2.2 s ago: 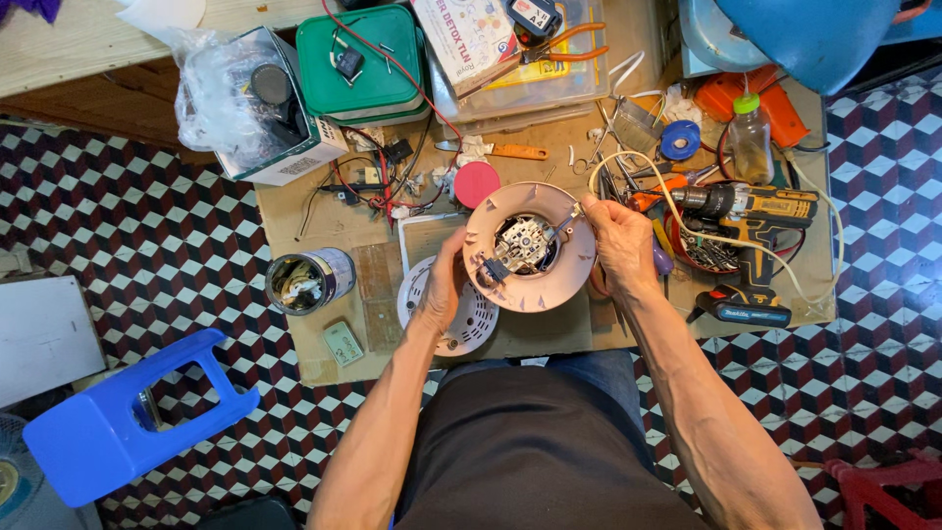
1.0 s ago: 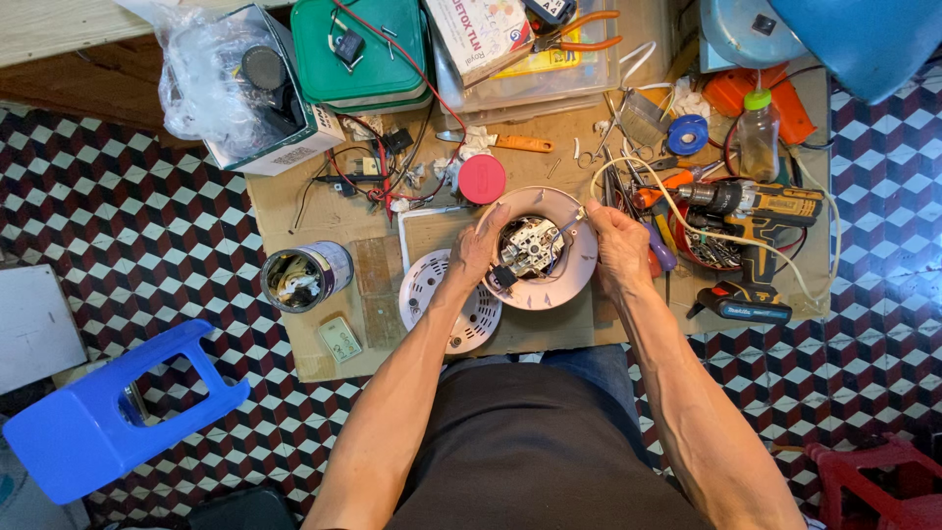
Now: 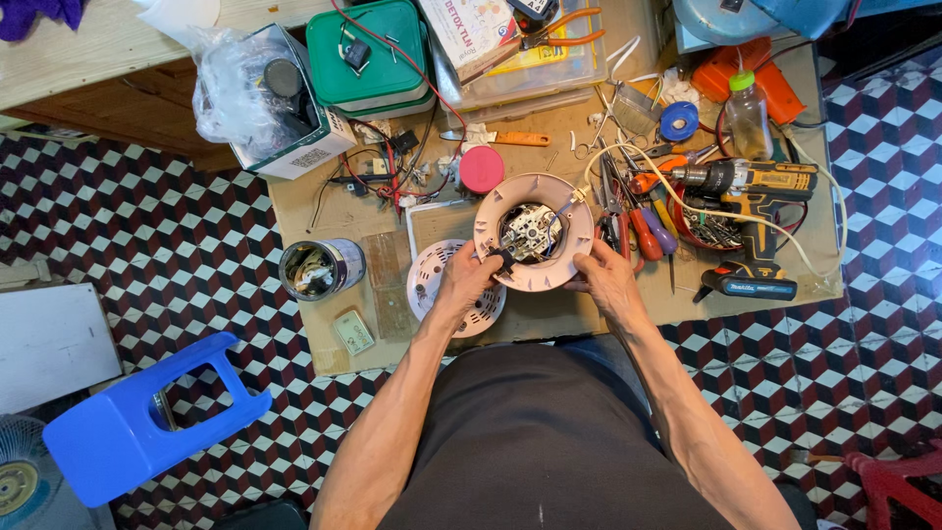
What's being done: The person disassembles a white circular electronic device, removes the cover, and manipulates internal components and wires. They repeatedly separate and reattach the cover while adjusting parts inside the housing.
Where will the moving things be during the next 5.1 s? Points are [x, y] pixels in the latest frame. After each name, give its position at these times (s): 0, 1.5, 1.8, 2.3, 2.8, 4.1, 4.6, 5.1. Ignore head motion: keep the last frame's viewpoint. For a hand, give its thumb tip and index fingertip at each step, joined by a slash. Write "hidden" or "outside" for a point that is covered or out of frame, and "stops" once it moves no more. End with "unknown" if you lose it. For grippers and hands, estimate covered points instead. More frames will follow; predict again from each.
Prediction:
right hand: [576, 255]/[567, 246] [554, 254]/[547, 241] [515, 268]/[495, 244] [520, 263]/[497, 248] stops

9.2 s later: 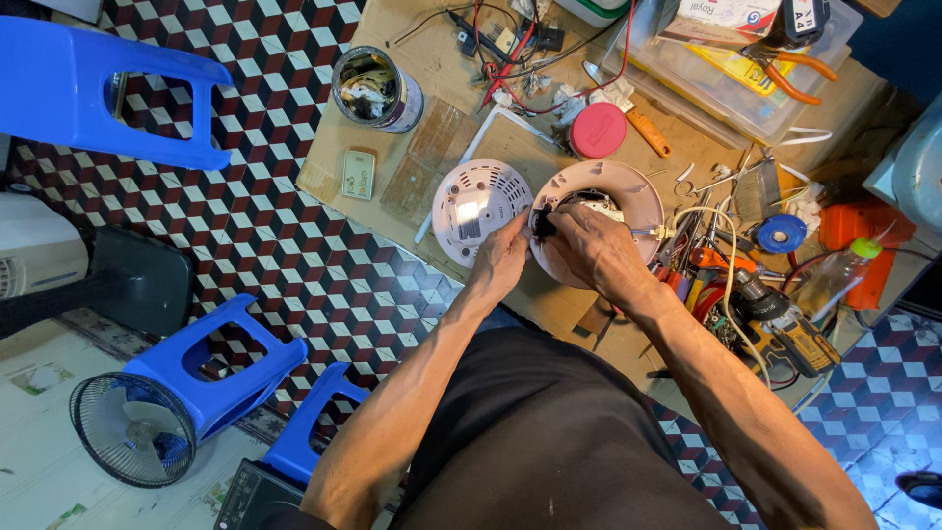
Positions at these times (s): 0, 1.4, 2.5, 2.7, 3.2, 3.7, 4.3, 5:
left hand: [521, 231]/[531, 205] [537, 219]/[537, 216] [531, 221]/[541, 220] [531, 222]/[538, 222] [527, 221]/[535, 226] [532, 215]/[543, 221] [539, 224]/[536, 221] [551, 200]/[537, 217]
right hand: [555, 243]/[552, 219] [560, 236]/[547, 242] [556, 235]/[563, 241] [553, 237]/[559, 243] [561, 237]/[557, 239] [560, 239]/[548, 246] [565, 241]/[553, 246] [561, 238]/[558, 243]

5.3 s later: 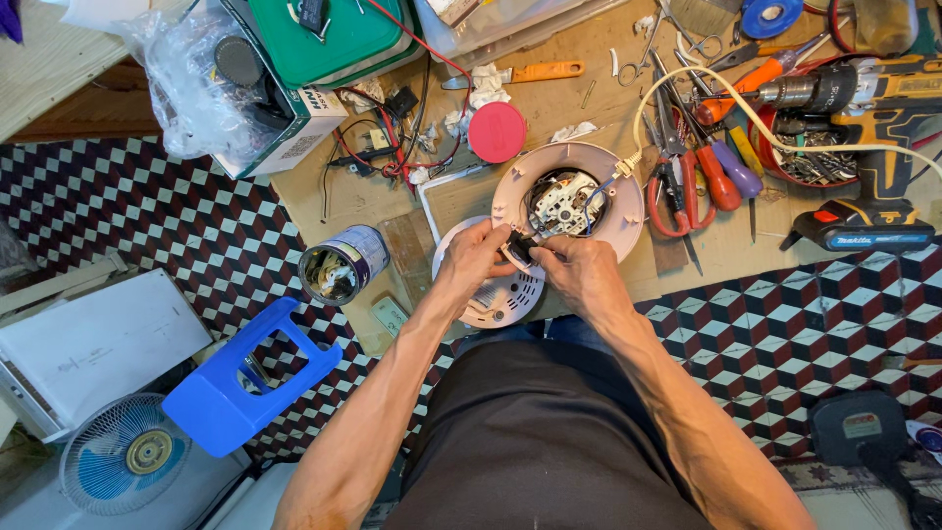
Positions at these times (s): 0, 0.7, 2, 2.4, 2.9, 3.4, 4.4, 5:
round perforated base cover: [489, 274] [489, 274] [489, 274] [489, 274] [489, 274] [489, 274] [502, 264] [439, 298]
left hand: [509, 228]/[518, 232] [513, 228]/[517, 228] [516, 227]/[518, 228] [518, 235]/[520, 228] [522, 248]/[518, 234] [525, 245]/[515, 234] [450, 267]/[424, 247] [385, 327]/[386, 301]
right hand: [539, 251]/[538, 250] [558, 248]/[544, 248] [536, 284]/[535, 260] [534, 284]/[535, 263] [527, 287]/[526, 274] [524, 296]/[515, 272] [577, 338]/[579, 327] [556, 358]/[568, 358]

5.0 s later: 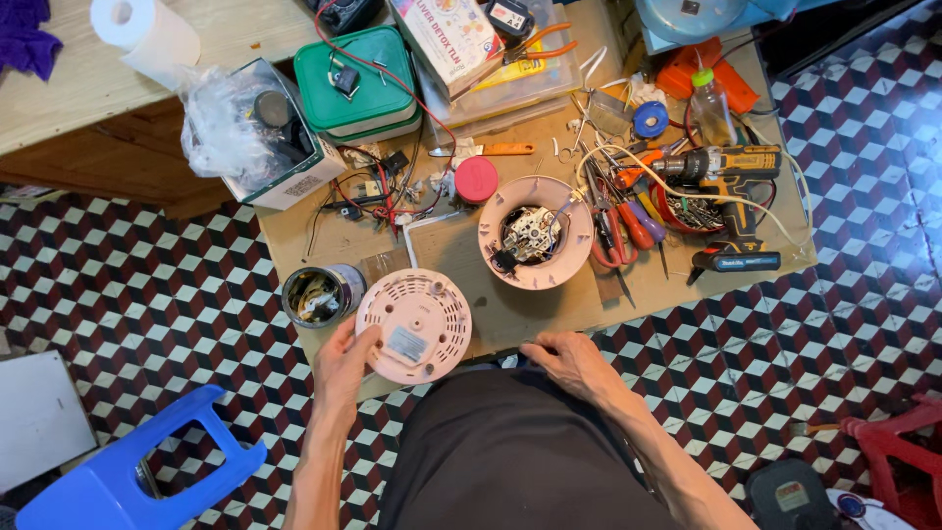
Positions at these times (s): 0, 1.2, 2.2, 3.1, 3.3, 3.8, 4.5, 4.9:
round perforated base cover: [414, 325] [456, 291] [450, 302] [450, 302] [450, 302] [450, 302] [447, 307] [442, 295]
left hand: [376, 327]/[372, 312] [464, 270]/[455, 261] [532, 258]/[497, 225] [537, 260]/[501, 228] [537, 260]/[501, 229] [539, 257]/[501, 228] [415, 322]/[405, 320] [404, 328]/[391, 320]
right hand: [530, 348]/[538, 354] [601, 208]/[594, 216] [539, 207]/[526, 197] [528, 221]/[512, 208] [529, 221]/[509, 207] [526, 226]/[504, 206] [621, 218]/[612, 209] [587, 251]/[571, 261]

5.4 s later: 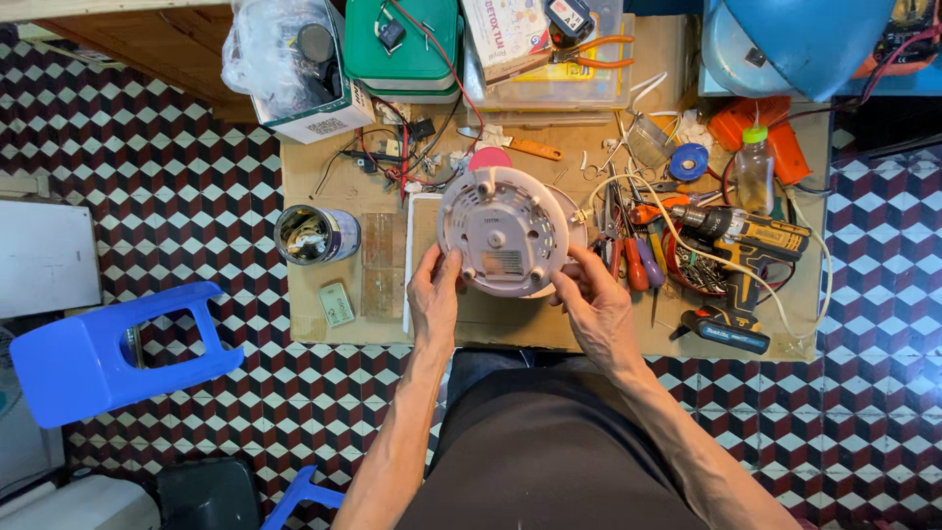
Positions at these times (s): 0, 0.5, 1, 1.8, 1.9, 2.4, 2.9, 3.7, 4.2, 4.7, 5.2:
round pink appliance housing: [565, 236] [565, 236] [565, 236] [565, 236] [565, 236] [565, 236] [565, 236] [565, 236] [565, 236] [565, 236] [520, 233]
round perforated base cover: [502, 233] [516, 235] [517, 247] [532, 231] [533, 230] [533, 228] [475, 228] [485, 245] [478, 249] [433, 262] [427, 269]
left hand: [455, 253]/[454, 239] [455, 233]/[446, 209] [474, 219]/[470, 196] [498, 196]/[496, 177] [495, 196]/[493, 178] [499, 190]/[499, 173] [437, 200]/[435, 181] [440, 222]/[438, 208] [436, 225]/[434, 212] [389, 237]/[392, 233] [375, 250]/[384, 248]
right hand: [555, 278]/[558, 247] [570, 271]/[570, 250] [558, 284]/[539, 304] [570, 262]/[548, 289] [569, 259]/[548, 288] [568, 262]/[546, 291] [505, 290]/[512, 289] [524, 298]/[528, 290] [513, 301]/[517, 298] [546, 270]/[548, 255] [533, 266]/[546, 263]

